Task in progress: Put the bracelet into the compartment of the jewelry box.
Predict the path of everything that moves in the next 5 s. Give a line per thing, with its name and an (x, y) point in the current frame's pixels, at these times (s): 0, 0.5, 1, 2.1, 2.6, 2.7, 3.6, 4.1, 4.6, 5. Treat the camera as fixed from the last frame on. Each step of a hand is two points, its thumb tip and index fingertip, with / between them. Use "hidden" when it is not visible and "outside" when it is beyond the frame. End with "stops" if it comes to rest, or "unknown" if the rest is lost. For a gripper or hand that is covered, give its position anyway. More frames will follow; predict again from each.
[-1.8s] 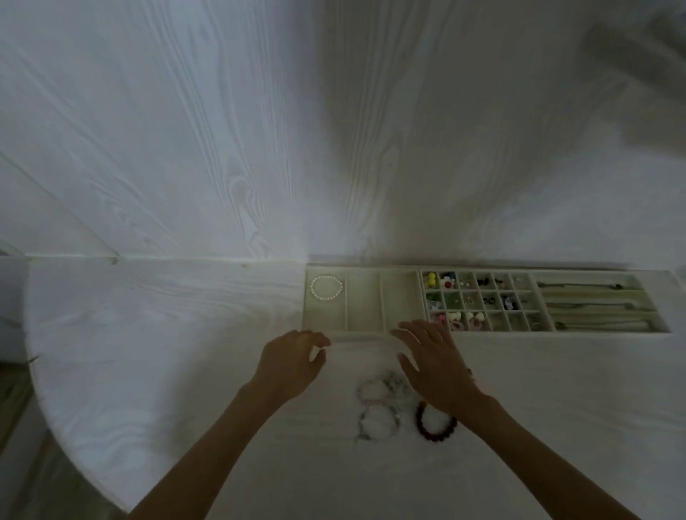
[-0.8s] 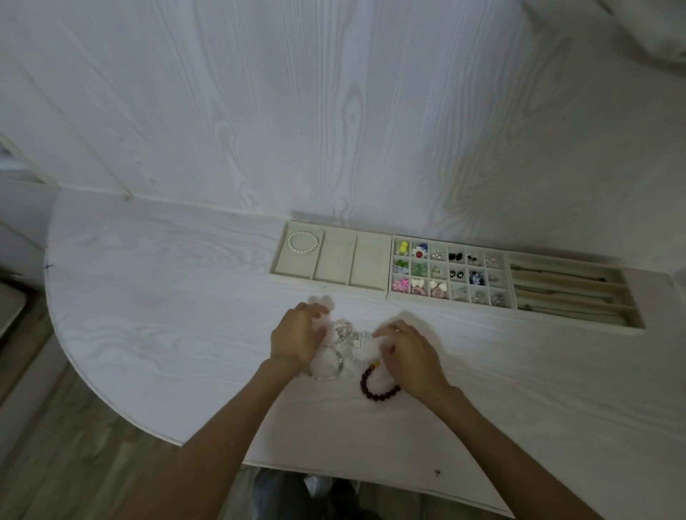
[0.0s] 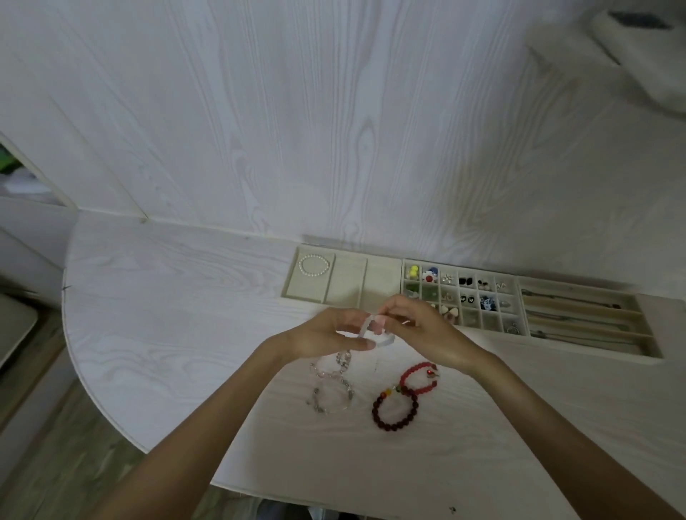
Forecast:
translucent white bead bracelet: (377, 330) (316, 287) (305, 281) (308, 289) stops
pale pink charm bracelet: (331, 361) (331, 361) (331, 361) (331, 361) (331, 361) (331, 361) (331, 361) (331, 361) (337, 349) (342, 284)
left hand: (374, 345)/(384, 327) (304, 278)/(308, 275) (296, 273)/(299, 271) (283, 304)/(292, 307) (281, 304)/(292, 309) (282, 305)/(292, 308) (295, 311)/(308, 297) (315, 353)/(312, 351) (331, 340)/(332, 337) (330, 282)/(337, 270)
right hand: (376, 318)/(372, 320) (324, 275)/(322, 273) (313, 278)/(312, 275) (340, 311)/(325, 295) (324, 302)/(312, 302) (327, 302)/(313, 302) (354, 306)/(341, 298) (360, 386)/(349, 361) (337, 357)/(338, 350) (352, 283)/(353, 282)

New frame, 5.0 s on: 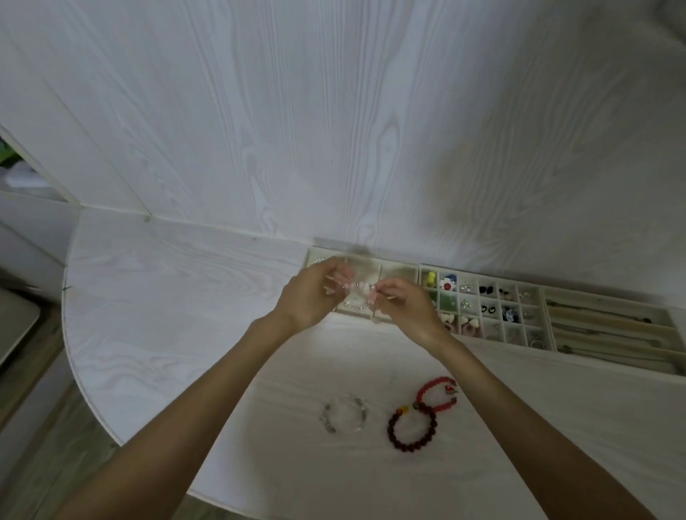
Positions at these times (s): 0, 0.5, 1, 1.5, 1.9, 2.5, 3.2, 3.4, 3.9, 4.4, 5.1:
pale pink charm bracelet: (359, 294) (362, 266) (363, 275) stops
silver bangle bracelet: (344, 415) (344, 415) (344, 415) (344, 415) (344, 415) (344, 415) (343, 416) (345, 421) (363, 330) (361, 298) (356, 303)
left hand: (346, 292)/(355, 280) (353, 259)/(358, 252) (351, 265)/(360, 259) (342, 289)/(348, 292) (343, 287)/(345, 287) (341, 286)/(349, 279) (338, 406)/(333, 392) (341, 409)/(338, 395) (351, 322)/(354, 321) (350, 289)/(351, 290) (335, 305)/(346, 303)
right hand: (369, 294)/(371, 292) (367, 272)/(369, 270) (374, 271)/(379, 272) (373, 270)/(379, 270) (388, 286)/(375, 278) (380, 293)/(366, 284) (357, 409)/(352, 397) (358, 404)/(356, 408) (373, 321)/(369, 313) (370, 293)/(370, 285) (360, 292)/(361, 290)

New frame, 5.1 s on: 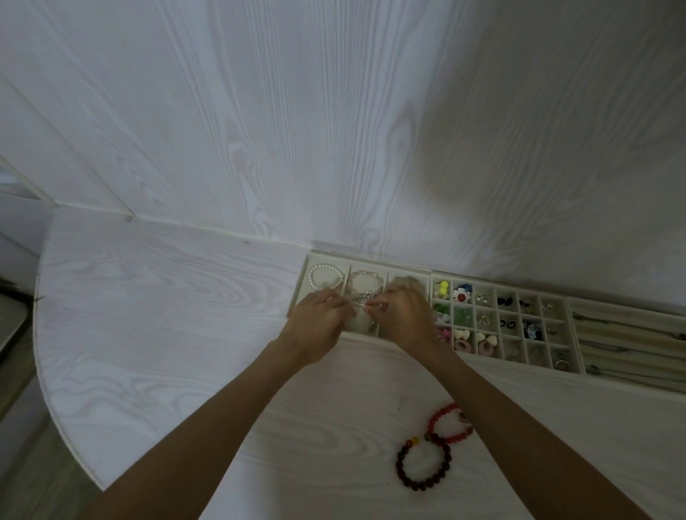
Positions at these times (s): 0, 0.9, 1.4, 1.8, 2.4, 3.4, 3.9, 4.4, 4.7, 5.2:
red bead bracelet: (450, 425) (450, 425) (450, 425) (454, 431) (426, 311) (404, 294) stops
left hand: (337, 320)/(349, 317) (341, 331)/(340, 335) (405, 390)/(412, 387) (439, 423)/(435, 401) (414, 298)/(413, 296) (380, 298)/(388, 292) (389, 313)/(387, 316) (378, 324)/(392, 306) (397, 398)/(392, 385) (409, 446)/(398, 436)
right hand: (364, 305)/(366, 301) (400, 337)/(373, 329) (465, 402)/(459, 389) (460, 417)/(462, 411) (439, 302)/(440, 294) (437, 287)/(430, 281) (433, 319)/(420, 296) (443, 327)/(428, 311) (470, 434)/(459, 413) (428, 455)/(431, 450)

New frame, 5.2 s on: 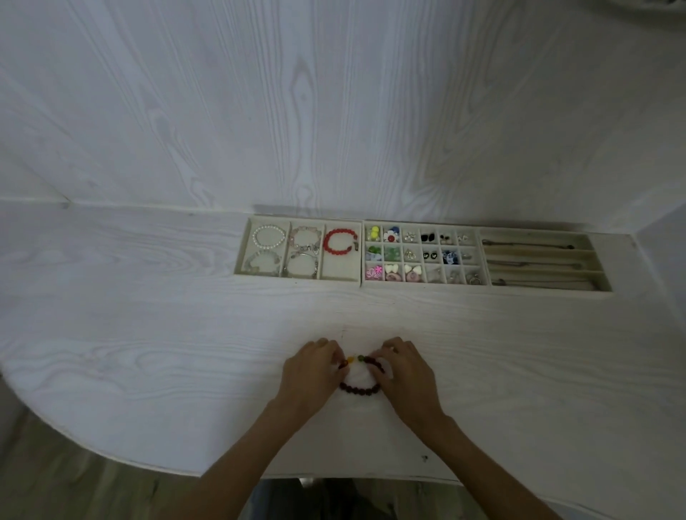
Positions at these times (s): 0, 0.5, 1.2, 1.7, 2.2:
dark maroon bead bracelet: (360, 375) (345, 285) (340, 266) stops
left hand: (350, 361)/(342, 357) (333, 279)/(331, 279) (328, 252)/(327, 249) (320, 277)/(320, 280) (320, 272)/(309, 280)
right hand: (368, 367)/(370, 363) (359, 274)/(360, 267) (347, 251)/(350, 246) (362, 265)/(355, 260) (353, 271)/(361, 277)

